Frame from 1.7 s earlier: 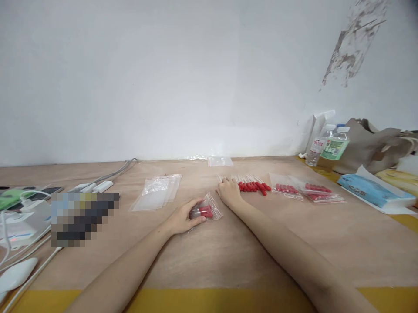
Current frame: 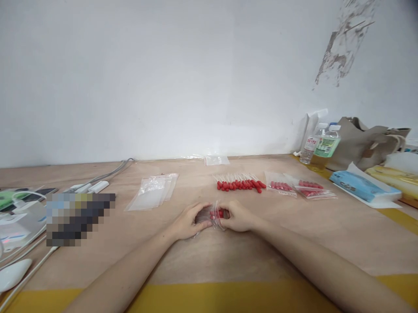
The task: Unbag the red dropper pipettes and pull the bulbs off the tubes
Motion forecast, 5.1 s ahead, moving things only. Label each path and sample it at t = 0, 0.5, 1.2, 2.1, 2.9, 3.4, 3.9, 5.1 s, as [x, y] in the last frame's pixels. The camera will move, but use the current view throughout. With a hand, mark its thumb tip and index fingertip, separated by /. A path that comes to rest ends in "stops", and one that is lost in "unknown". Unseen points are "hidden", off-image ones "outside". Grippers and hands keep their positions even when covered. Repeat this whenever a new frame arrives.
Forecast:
clear zip bag: [208, 218] [212, 220] [203, 219] [158, 190] [156, 195] stops
clear zip bag: [281, 184] [281, 184] [281, 184] [281, 184] [283, 183] [238, 186] [214, 217] [208, 222]
bunch of red dropper pipettes: [217, 215] [226, 203] [216, 180] [217, 184] hidden hidden hidden hidden
red dropper pipette: hidden hidden hidden [203, 184] [212, 185] [212, 185] [211, 186] hidden
left hand: [212, 224]/[213, 205] [211, 235]/[216, 204] [195, 206]/[194, 203] [157, 191]/[159, 188] [217, 193]/[214, 179] [210, 189]/[206, 179] [206, 226]/[212, 210] [217, 211]/[223, 215]
right hand: [220, 222]/[216, 219] [226, 200]/[226, 199] [214, 183]/[209, 179] [264, 181]/[261, 181] [281, 186]/[279, 187] [254, 179]/[254, 184] [224, 208]/[225, 211] [219, 214]/[224, 217]

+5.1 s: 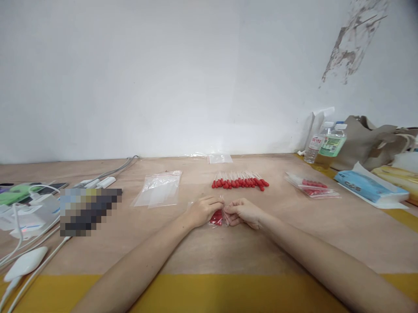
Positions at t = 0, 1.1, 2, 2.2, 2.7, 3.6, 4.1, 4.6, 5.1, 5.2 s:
bunch of red dropper pipettes: hidden hidden hidden hidden [216, 211] [221, 208] [228, 208] [229, 204] stops
left hand: [220, 207]/[226, 211] [207, 202]/[217, 203] [208, 220]/[209, 202] [209, 220]/[210, 204] [210, 222]/[211, 205] [208, 218]/[209, 204] [207, 217]/[208, 204] [206, 217]/[207, 205] [205, 214]/[208, 205] [203, 212]/[206, 205]
right hand: [222, 210]/[227, 213] [229, 216]/[226, 218] [217, 222]/[219, 209] [215, 219]/[214, 208] [221, 211]/[219, 214] [221, 216]/[215, 210] [231, 199]/[231, 199] [232, 209]/[231, 199] [224, 210]/[223, 204] [228, 206]/[227, 201]

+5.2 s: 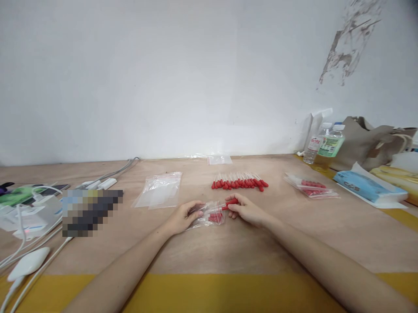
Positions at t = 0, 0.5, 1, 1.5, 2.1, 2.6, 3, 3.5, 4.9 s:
bunch of red dropper pipettes: [227, 203] [227, 204] [247, 166] [235, 180] [240, 179] [240, 182] hidden hidden hidden
bunch of red dropper pipettes: [214, 217] [214, 217] [213, 217] [213, 217] [212, 218] [213, 218] [221, 215] [226, 206] [231, 182]
left hand: [203, 212]/[206, 205] [205, 213]/[207, 208] [204, 213]/[206, 206] [204, 214]/[205, 207] [204, 214]/[206, 206] [205, 213]/[211, 209] [208, 226]/[213, 209] [208, 223]/[211, 200] [205, 223]/[210, 208]
right hand: [228, 206]/[227, 201] [223, 210]/[224, 201] [245, 165]/[247, 164] [230, 177]/[226, 176] [234, 173]/[233, 175] [218, 224]/[215, 218] [224, 221]/[221, 218] [226, 209]/[225, 206] [225, 190]/[225, 191]

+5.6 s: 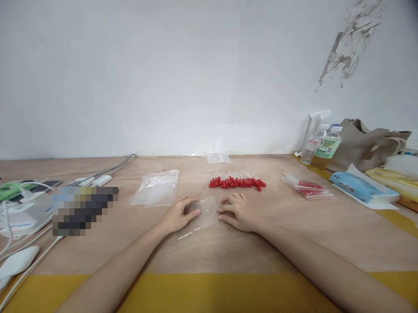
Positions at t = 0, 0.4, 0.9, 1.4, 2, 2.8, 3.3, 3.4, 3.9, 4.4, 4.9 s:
clear zip bag: [200, 217] [172, 189] [161, 189] stops
clear zip bag: [306, 183] [306, 183] [306, 183] [306, 183] [302, 184] [204, 218] [209, 220] [209, 220] [210, 223] [214, 213] [213, 211]
left hand: [200, 212]/[200, 200] [171, 187]/[167, 179] [157, 187]/[156, 182] [186, 193]/[185, 191] [218, 180]/[218, 180] [205, 204]/[206, 197] [211, 210]/[221, 202] [215, 212]/[225, 207] [218, 212]/[220, 214] [215, 216]/[216, 193] [215, 224]/[216, 198]
right hand: [221, 218]/[218, 214] [234, 182]/[235, 182] [230, 174]/[231, 179] [253, 173]/[255, 174] [301, 184]/[300, 186] [213, 206]/[211, 205] [220, 215]/[225, 204] [219, 217]/[227, 204] [218, 212]/[221, 212] [224, 209]/[226, 205] [226, 222]/[221, 216]

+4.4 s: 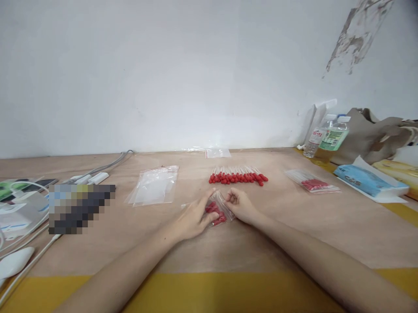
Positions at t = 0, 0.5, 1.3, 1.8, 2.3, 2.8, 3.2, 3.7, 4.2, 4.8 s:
clear zip bag: [213, 212] [211, 210] [213, 210] [211, 208] [211, 208] [211, 208] [210, 209] [207, 211] [206, 208] [203, 210]
bunch of red dropper pipettes: hidden [215, 208] [217, 208] [247, 171] [245, 173] [244, 175] hidden hidden hidden hidden
bunch of red dropper pipettes: hidden hidden hidden [212, 214] [212, 213] [213, 213] [212, 211] [218, 210] [250, 165] [250, 174]
left hand: [215, 213]/[215, 189] [215, 222]/[216, 195] [216, 222]/[216, 197] [212, 220]/[212, 196] [213, 220]/[213, 197] [213, 220]/[212, 195] [212, 215]/[213, 196] [213, 226]/[213, 196] [210, 216]/[209, 199] [205, 203]/[203, 195]
right hand: [224, 205]/[226, 202] [226, 219]/[221, 213] [221, 209]/[218, 206] [254, 163]/[256, 162] [241, 173]/[243, 167] [228, 199]/[226, 199] [219, 222]/[217, 216] [220, 217]/[220, 211] [260, 162]/[257, 159] [247, 174]/[247, 169]

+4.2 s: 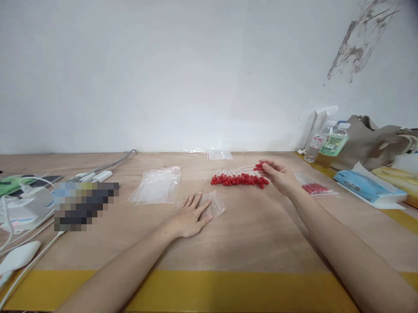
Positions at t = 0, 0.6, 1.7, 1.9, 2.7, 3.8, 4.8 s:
clear zip bag: [209, 208] [206, 210] [204, 204] [204, 209] [162, 186] stops
clear zip bag: [312, 186] [312, 186] [312, 186] [312, 186] [304, 183] [218, 210] [215, 211]
bunch of red dropper pipettes: [253, 168] [252, 176] [252, 178] hidden hidden hidden hidden
left hand: [212, 217]/[211, 200] [208, 203]/[205, 195] [198, 197]/[199, 188] [205, 205]/[206, 194] [162, 180]/[163, 177] [212, 211]/[217, 196] [216, 206]/[224, 198]
right hand: [262, 165]/[259, 162] [249, 177]/[248, 172] [219, 206]/[214, 197] [213, 218]/[206, 203] [300, 184]/[302, 187] [229, 196]/[230, 199] [221, 210]/[221, 196]

